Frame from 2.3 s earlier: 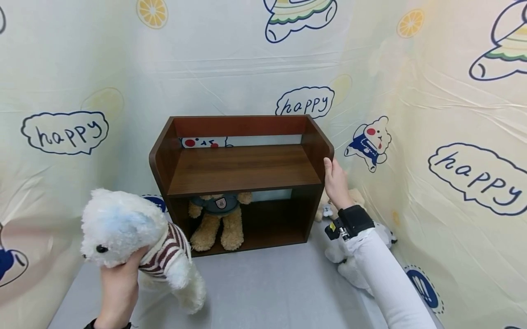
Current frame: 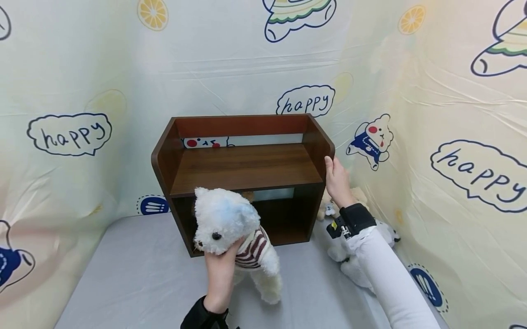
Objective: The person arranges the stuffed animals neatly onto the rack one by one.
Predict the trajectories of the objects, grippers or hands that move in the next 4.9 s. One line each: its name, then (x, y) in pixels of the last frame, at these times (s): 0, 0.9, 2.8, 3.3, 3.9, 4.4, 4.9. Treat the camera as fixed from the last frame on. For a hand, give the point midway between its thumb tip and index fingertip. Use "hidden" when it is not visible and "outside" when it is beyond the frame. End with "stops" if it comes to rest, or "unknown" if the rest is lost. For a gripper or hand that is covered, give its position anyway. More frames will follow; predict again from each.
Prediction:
white teddy bear in striped shirt: (241, 238) (267, 226) (274, 217) (275, 216) (273, 215) (271, 212) (274, 210)
left hand: (224, 228) (250, 216) (255, 213) (255, 214) (258, 214) (260, 212) (260, 208)

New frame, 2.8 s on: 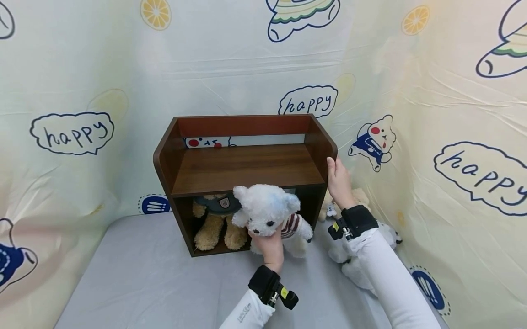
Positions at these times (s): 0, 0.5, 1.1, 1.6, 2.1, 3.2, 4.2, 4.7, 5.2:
left hand: (257, 213) (257, 214) (259, 214) (262, 213) (262, 208) (265, 201) (264, 204) (260, 205) (265, 212)

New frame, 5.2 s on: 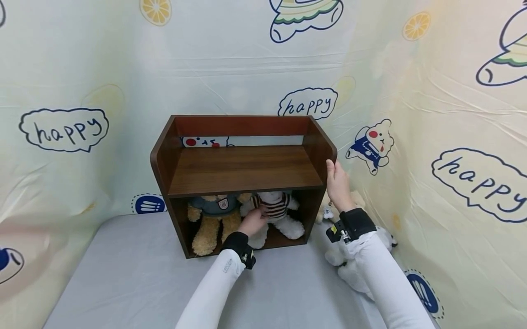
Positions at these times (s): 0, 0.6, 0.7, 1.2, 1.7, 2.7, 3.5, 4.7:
left hand: (262, 214) (259, 227) (256, 229) (238, 237) (228, 239) (207, 259) (189, 257) (171, 233)

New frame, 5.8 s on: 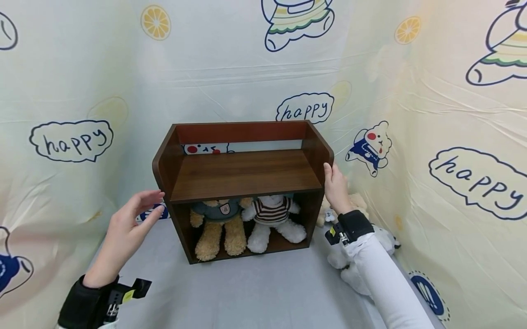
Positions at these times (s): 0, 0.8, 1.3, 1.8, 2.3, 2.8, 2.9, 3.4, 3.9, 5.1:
left hand: (153, 200) (138, 182) (131, 178) (137, 181) (148, 183) (156, 185) (157, 185) (163, 184) (162, 187) unknown

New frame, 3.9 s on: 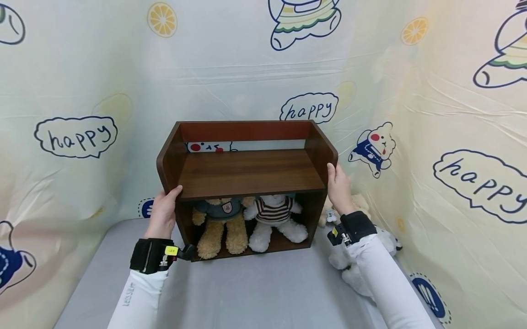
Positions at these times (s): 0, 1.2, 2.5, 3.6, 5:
right hand: (321, 165) (322, 169) (332, 191) (361, 217) (376, 231)

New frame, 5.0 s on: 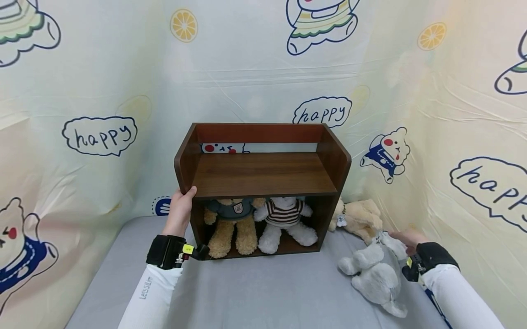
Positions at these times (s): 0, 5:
right hand: (389, 237) (382, 254)

